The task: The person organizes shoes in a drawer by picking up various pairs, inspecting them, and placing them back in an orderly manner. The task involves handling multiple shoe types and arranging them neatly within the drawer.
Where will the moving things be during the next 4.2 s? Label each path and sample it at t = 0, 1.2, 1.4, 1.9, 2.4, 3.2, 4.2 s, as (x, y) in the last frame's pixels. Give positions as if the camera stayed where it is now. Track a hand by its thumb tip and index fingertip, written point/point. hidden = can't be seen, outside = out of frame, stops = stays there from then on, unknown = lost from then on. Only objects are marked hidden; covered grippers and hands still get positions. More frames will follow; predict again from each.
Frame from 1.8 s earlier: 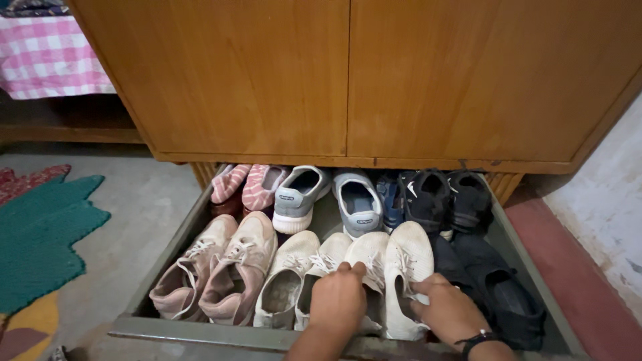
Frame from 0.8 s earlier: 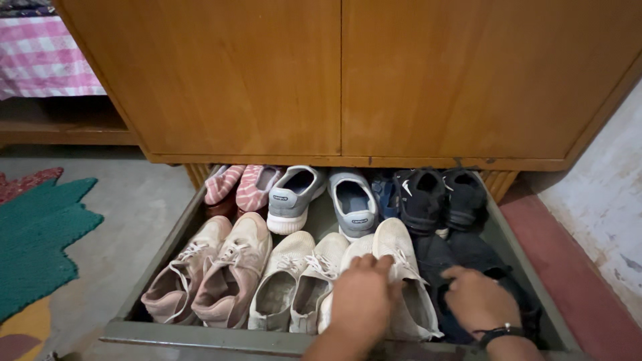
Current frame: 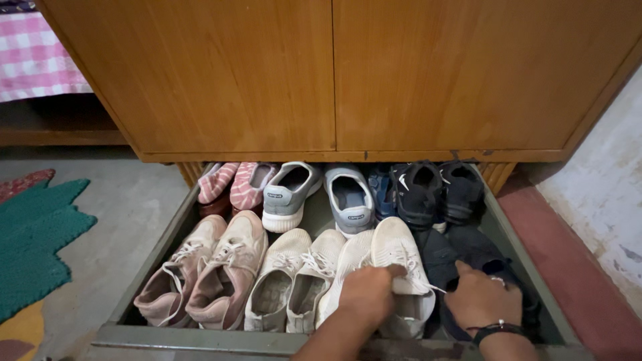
white knit sneaker: (403, 276) (392, 258) stops
grey sneaker with white sole: (349, 199) (340, 187) (343, 191) (339, 191) (341, 192) (326, 194) (321, 193)
left hand: (386, 293)/(404, 273) (341, 216)/(346, 203) (345, 221)/(342, 212) (339, 219)/(336, 205) (339, 220)/(336, 209) (307, 197)/(307, 195) (392, 198)/(397, 175)
right hand: (453, 293)/(460, 265) (361, 257)/(366, 229) (352, 264)/(352, 235) (345, 264)/(344, 242) (334, 254)/(328, 239) (337, 248)/(332, 224) (427, 212)/(435, 192)

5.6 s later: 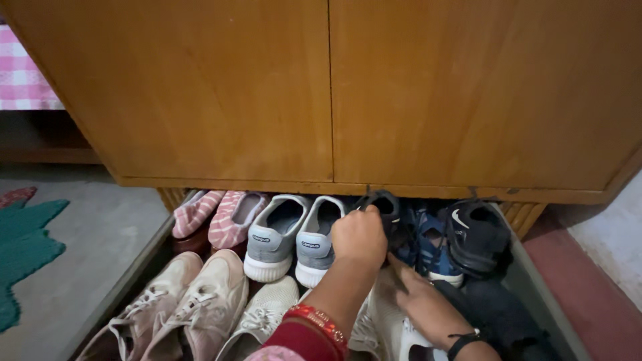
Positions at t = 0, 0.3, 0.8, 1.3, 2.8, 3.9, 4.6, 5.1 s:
black Nike sneaker: (476, 237) (476, 237) (476, 237) (482, 232) (457, 230) (431, 225) (422, 214) (427, 225)
left hand: (372, 224)/(369, 222) (370, 225)/(370, 224) (378, 254)/(379, 213) (431, 244)/(429, 230) (462, 237)/(437, 209) (436, 239)/(418, 220) (420, 212)/(400, 191) (424, 231)/(409, 212)
right hand: (386, 286)/(388, 253) (391, 286)/(393, 260) (452, 260)/(460, 247) (478, 261)/(511, 246) (481, 255)/(478, 239) (469, 248)/(468, 237) (413, 257)/(420, 256) (438, 257)/(436, 254)

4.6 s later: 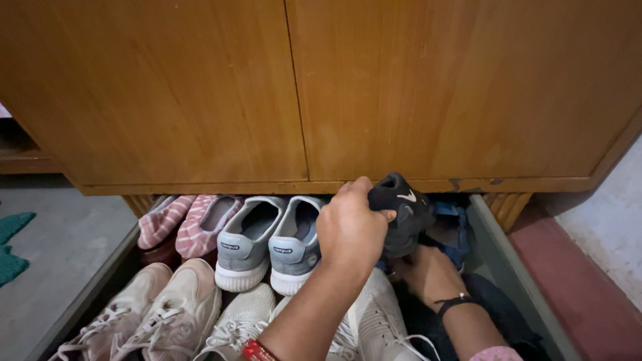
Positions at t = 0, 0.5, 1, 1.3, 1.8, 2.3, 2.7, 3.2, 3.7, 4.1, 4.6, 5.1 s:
black Nike sneaker: (399, 213) (405, 224) (408, 232) (389, 219) (302, 237) (305, 259) stops
blue shoe with white sole: (406, 259) (406, 259) (406, 259) (406, 259) (406, 259) (406, 259) (406, 259) (406, 259) (406, 259) (429, 214) (434, 217) (428, 226)
blue shoe with white sole: (449, 229) (449, 229) (449, 229) (449, 229) (449, 229) (449, 229) (453, 223) (459, 212) (462, 217) (465, 222) (472, 218) (469, 217)
left hand: (392, 212)/(371, 191) (398, 232)/(381, 213) (410, 251)/(398, 229) (386, 266)/(384, 242) (293, 317)/(293, 305) (389, 282)/(389, 268) (444, 251)/(444, 239) (454, 216)/(454, 216) (466, 225)/(458, 223) (417, 255)/(413, 247) (447, 250)/(446, 236) (441, 261)/(426, 217)
right hand: (392, 258)/(400, 256) (419, 256)/(418, 253) (448, 223)/(432, 238) (426, 222)/(413, 227) (349, 270)/(356, 254) (444, 244)/(447, 232) (474, 246)/(469, 227) (472, 254)/(471, 251) (472, 249)/(456, 246) (446, 255)/(436, 237) (460, 246)/(452, 235) (446, 248)/(443, 237)

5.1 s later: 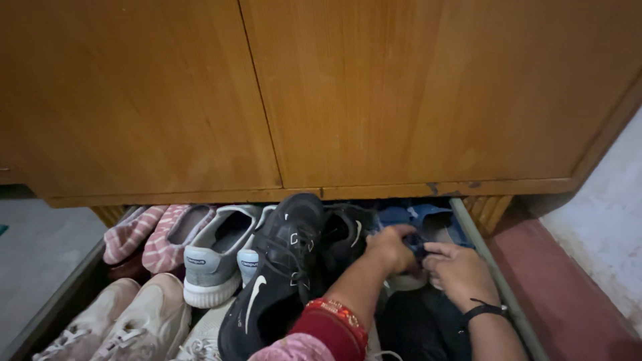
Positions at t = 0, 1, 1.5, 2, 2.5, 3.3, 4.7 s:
black Nike sneaker: (278, 276) (301, 254) (293, 260) (295, 262) (291, 269) (335, 268) (395, 255)
blue shoe with white sole: (443, 231) (440, 251) stops
left hand: (421, 275)/(407, 227) (314, 263)/(298, 237) outside/(285, 318) (287, 353)/(278, 329) outside/(280, 327) (338, 333)/(331, 294) (392, 281)/(394, 266)
right hand: (427, 261)/(425, 249) (391, 262)/(394, 233) (394, 285)/(398, 252) (390, 274)/(392, 246) (323, 278)/(329, 251) (391, 228)/(380, 219) (410, 254)/(426, 243)

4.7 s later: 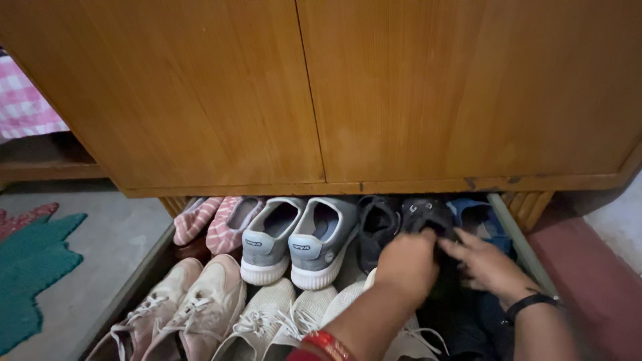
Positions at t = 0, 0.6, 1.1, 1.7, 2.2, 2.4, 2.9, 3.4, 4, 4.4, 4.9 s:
white knit sneaker: (346, 304) (346, 304) (346, 304) (346, 304) (346, 304) (346, 304) (346, 304) (333, 355) (328, 348) (332, 339) (346, 349)
black Nike sneaker: (429, 239) (426, 232) (426, 229) (426, 226) (424, 224) (421, 220) (423, 227) stops
left hand: (426, 261)/(428, 248) (427, 261)/(418, 237) (416, 267)/(422, 226) (441, 256)/(445, 207) (435, 243)/(443, 201) (430, 251)/(437, 205) (341, 299)/(353, 246) outside/(318, 343) outside/(390, 325) outside/(393, 332) (335, 337)/(330, 310)
right hand: (443, 238)/(458, 231) (440, 256)/(449, 226) (445, 262)/(453, 223) (449, 256)/(450, 218) (440, 251)/(447, 215) (438, 250)/(450, 219) (384, 286)/(402, 232) outside/(434, 325) outside/(461, 318) (500, 347)/(475, 309) (400, 339)/(382, 300)

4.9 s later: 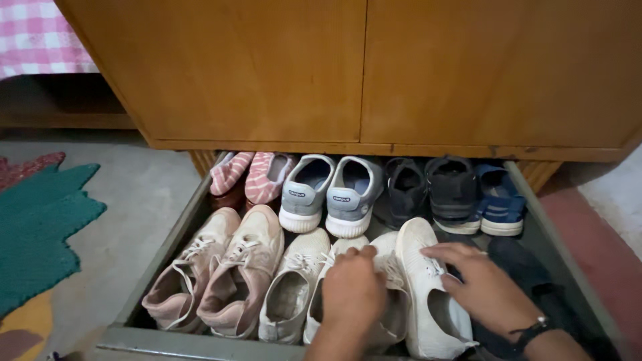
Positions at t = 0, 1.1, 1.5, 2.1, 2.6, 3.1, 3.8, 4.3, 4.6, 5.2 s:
white knit sneaker: (431, 288) (421, 263) stops
white knit sneaker: (386, 289) (367, 278) stops
pale pink sneaker: (192, 271) (192, 271) (181, 259) (202, 253) (201, 254) (199, 256) (194, 258) (185, 258) (188, 258) (202, 246)
pale pink sneaker: (243, 271) (242, 257) (254, 263) (252, 268) (246, 268) (247, 267) (245, 267) (246, 265) (255, 257) (241, 267)
left hand: (379, 278)/(373, 256) (227, 252)/(226, 243) (212, 241)/(209, 229) (195, 249)/(196, 252) (179, 248)/(182, 246) (170, 245)/(176, 244) (154, 238)/(151, 231) (159, 235)/(167, 219) (222, 252)/(219, 241) (184, 263)/(181, 263)
right hand: (439, 279)/(422, 247) (259, 267)/(269, 242) (254, 254)/(263, 224) (246, 261)/(265, 231) (242, 255)/(255, 228) (255, 268)/(248, 236) (261, 261)/(235, 242) (263, 265)/(230, 244) (246, 271)/(223, 243) (224, 269)/(223, 261)

